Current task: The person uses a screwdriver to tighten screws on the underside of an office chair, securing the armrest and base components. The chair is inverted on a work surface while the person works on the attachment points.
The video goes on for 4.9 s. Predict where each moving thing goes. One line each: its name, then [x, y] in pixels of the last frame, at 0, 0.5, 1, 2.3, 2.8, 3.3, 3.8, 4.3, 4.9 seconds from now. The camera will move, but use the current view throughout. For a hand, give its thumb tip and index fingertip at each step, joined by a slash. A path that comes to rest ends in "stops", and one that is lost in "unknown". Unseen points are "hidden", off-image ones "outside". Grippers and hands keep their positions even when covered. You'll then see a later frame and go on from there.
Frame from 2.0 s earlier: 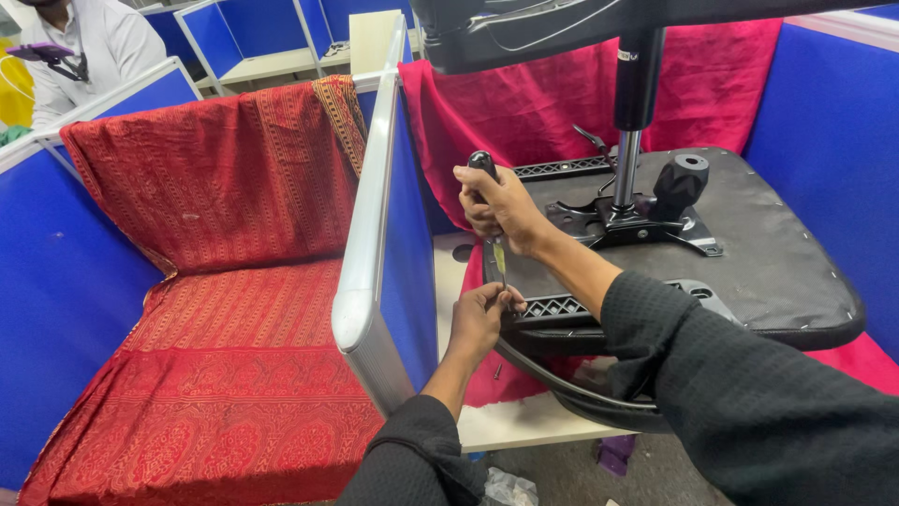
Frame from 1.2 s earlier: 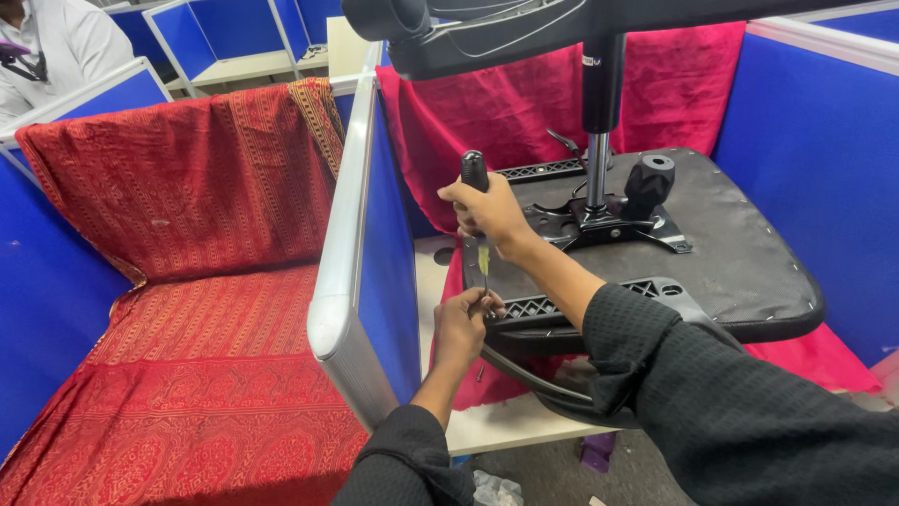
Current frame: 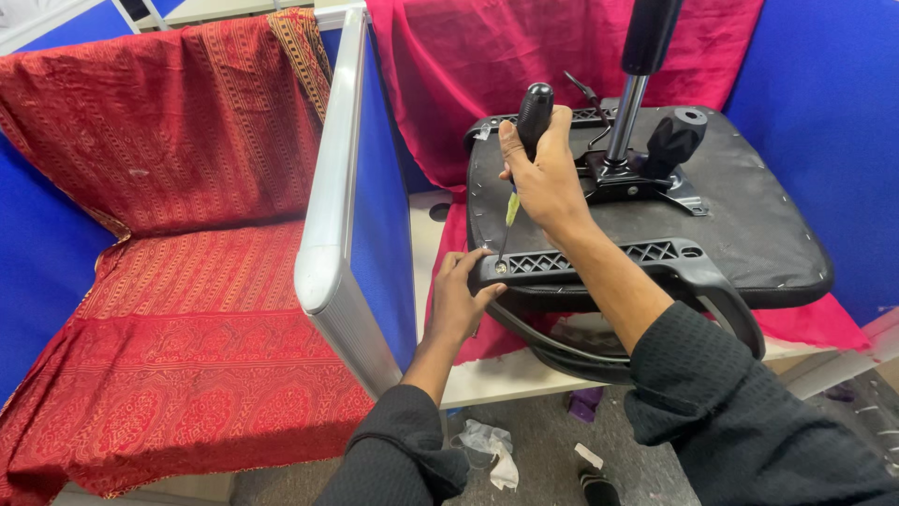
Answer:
black-handled screwdriver: [527, 152] [521, 152] [509, 154] [473, 148] [456, 162] [476, 144] [497, 145] [493, 147] [461, 157]
left hand: [504, 289]/[489, 249] [498, 249]/[496, 241] [507, 252]/[502, 242] [499, 252]/[500, 243] [500, 250]/[496, 244] [501, 250]/[504, 244] [503, 248]/[506, 241] [503, 251]/[504, 244] [496, 250]/[499, 252]
right hand: [506, 125]/[527, 127] [489, 128]/[505, 119] [469, 140]/[492, 141] [447, 125]/[469, 102] [414, 149]/[430, 136] [438, 104]/[462, 111] [465, 106]/[494, 106] [461, 116]/[484, 121] [427, 114]/[446, 127]

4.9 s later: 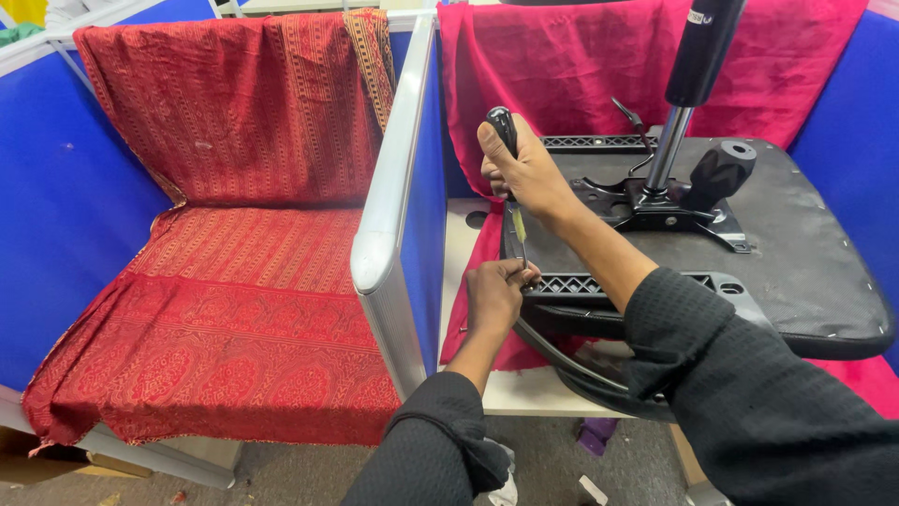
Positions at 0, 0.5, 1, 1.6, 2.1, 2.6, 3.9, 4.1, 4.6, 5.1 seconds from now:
black-handled screwdriver: [508, 171] [529, 177] [530, 176] [519, 168] [531, 163] [530, 166] [550, 168] [556, 174] [538, 163] [519, 170]
right hand: [481, 127]/[496, 141] [520, 205]/[523, 209] [509, 153]/[510, 189] [500, 155]/[518, 163] [503, 162]/[529, 183] [505, 153]/[512, 178] [526, 143]/[532, 170] [532, 146]/[536, 181] [511, 156]/[522, 185] [500, 148]/[511, 164]

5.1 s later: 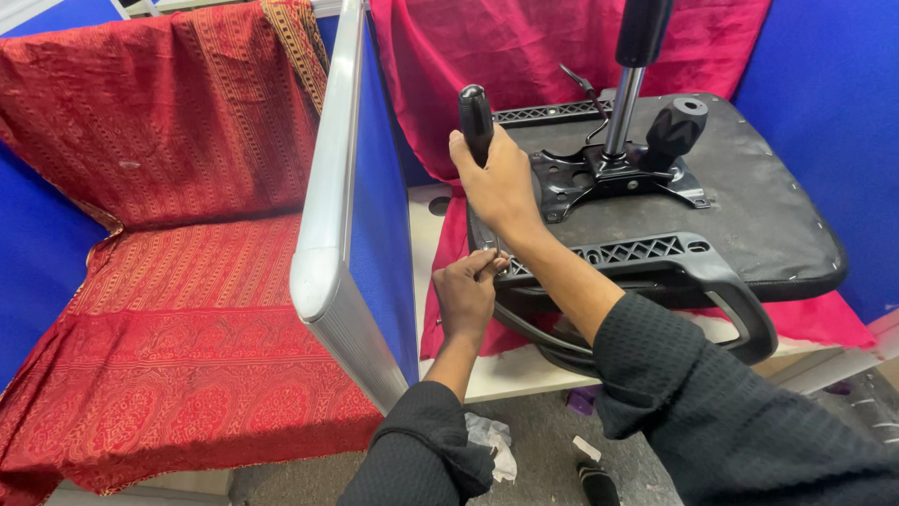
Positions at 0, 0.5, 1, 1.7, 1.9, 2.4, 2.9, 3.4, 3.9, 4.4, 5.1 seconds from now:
black-handled screwdriver: [480, 155] [442, 172] [487, 159] [525, 144] [512, 142] [513, 143] [498, 141] [502, 142] [500, 149] [504, 140] [508, 145]
left hand: [501, 257]/[500, 248] [498, 262]/[498, 265] [505, 262]/[500, 251] [507, 254]/[515, 254] [503, 251]/[513, 257] [504, 253]/[513, 259] [504, 253]/[513, 257] [500, 252]/[509, 256] [507, 257]/[515, 257] [508, 253]/[510, 246] [516, 257]/[508, 247]
right hand: [457, 133]/[471, 149] [418, 165]/[434, 175] [462, 140]/[471, 159] [504, 124]/[506, 149] [492, 121]/[497, 142] [483, 131]/[504, 147] [475, 132]/[496, 132] [465, 124]/[499, 143] [471, 135]/[477, 130] [468, 122]/[478, 117] [470, 107]/[499, 143]

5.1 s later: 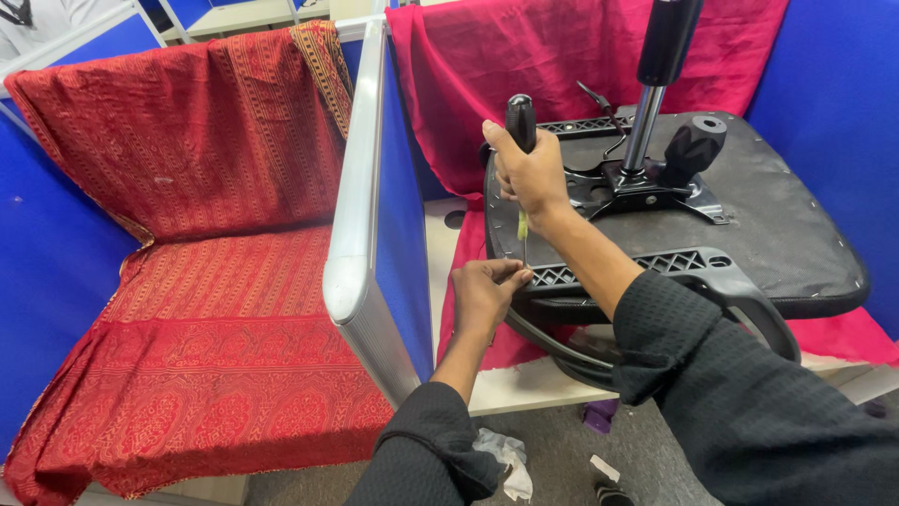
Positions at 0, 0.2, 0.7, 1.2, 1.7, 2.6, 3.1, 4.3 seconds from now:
black-handled screwdriver: [523, 157] [514, 149] [530, 152] [559, 155] [554, 156] [519, 158] [515, 162] [493, 167]
left hand: [528, 267]/[520, 257] [528, 268]/[524, 259] [529, 275]/[525, 261] [523, 284]/[527, 258] [528, 290]/[529, 258] [517, 263]/[525, 259] stops
right hand: [485, 121]/[513, 155] [476, 125]/[502, 157] [494, 119]/[517, 148] [532, 113]/[552, 143] [525, 113]/[546, 146] [491, 140]/[496, 156] [485, 159]/[513, 181] [471, 168]/[498, 183]

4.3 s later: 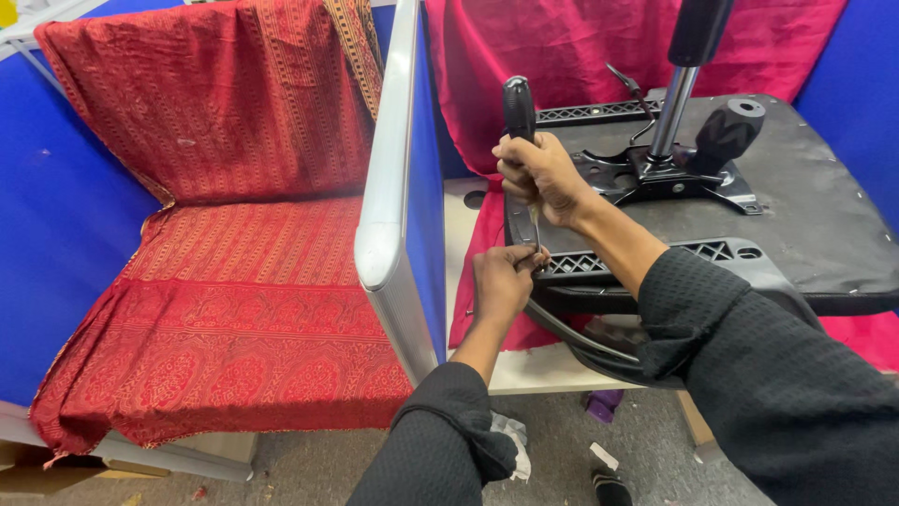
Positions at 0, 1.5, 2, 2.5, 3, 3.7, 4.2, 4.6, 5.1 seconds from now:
black-handled screwdriver: [524, 146] [536, 149] [558, 148] [559, 151] [571, 142] [566, 149] [562, 152] [568, 152] [569, 148]
left hand: [538, 253]/[546, 248] [553, 242]/[555, 242] [545, 246]/[552, 247] [543, 255]/[552, 243] [554, 274]/[550, 239] stops
right hand: [501, 147]/[528, 164] [522, 161]/[519, 147] [533, 137]/[550, 161] [526, 141]/[556, 161] [547, 134]/[564, 136] [544, 145]/[558, 144] [538, 148]/[554, 148] [544, 145]/[560, 146] [546, 142]/[562, 144]

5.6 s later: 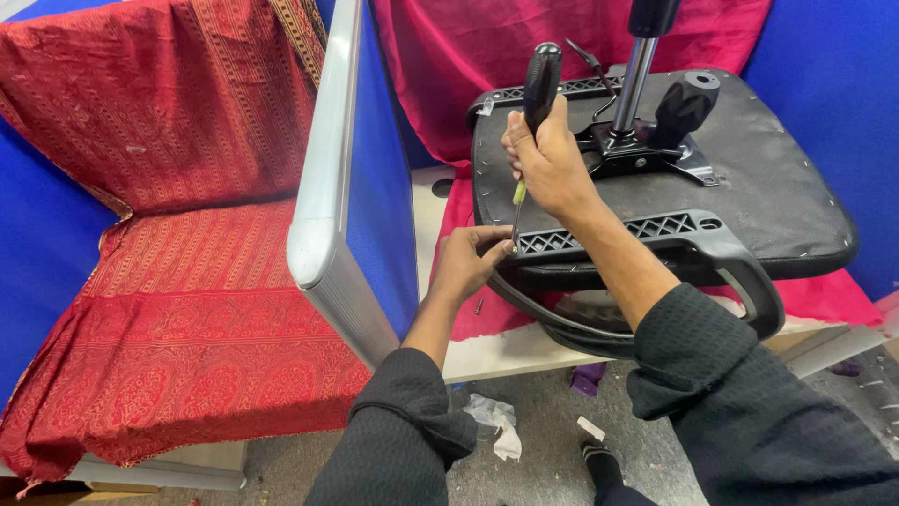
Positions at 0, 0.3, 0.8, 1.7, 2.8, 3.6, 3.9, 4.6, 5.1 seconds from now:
black-handled screwdriver: [534, 122] [518, 127] [514, 124] [479, 130] [457, 143] [509, 135] [497, 137] [504, 129] [474, 138]
left hand: [506, 241]/[511, 229] [509, 238]/[511, 228] [510, 237]/[513, 226] [504, 230]/[507, 222] [507, 236]/[509, 231] [510, 240]/[509, 225] [505, 236]/[511, 236] [501, 238]/[508, 236] [499, 221]/[504, 225]
right hand: [510, 117]/[525, 116] [496, 118]/[513, 120] [490, 123]/[499, 123] [456, 121]/[470, 114] [423, 133]/[443, 156] [484, 126]/[493, 128] [471, 130]/[484, 126] [478, 110]/[491, 121] [452, 128]/[466, 130]

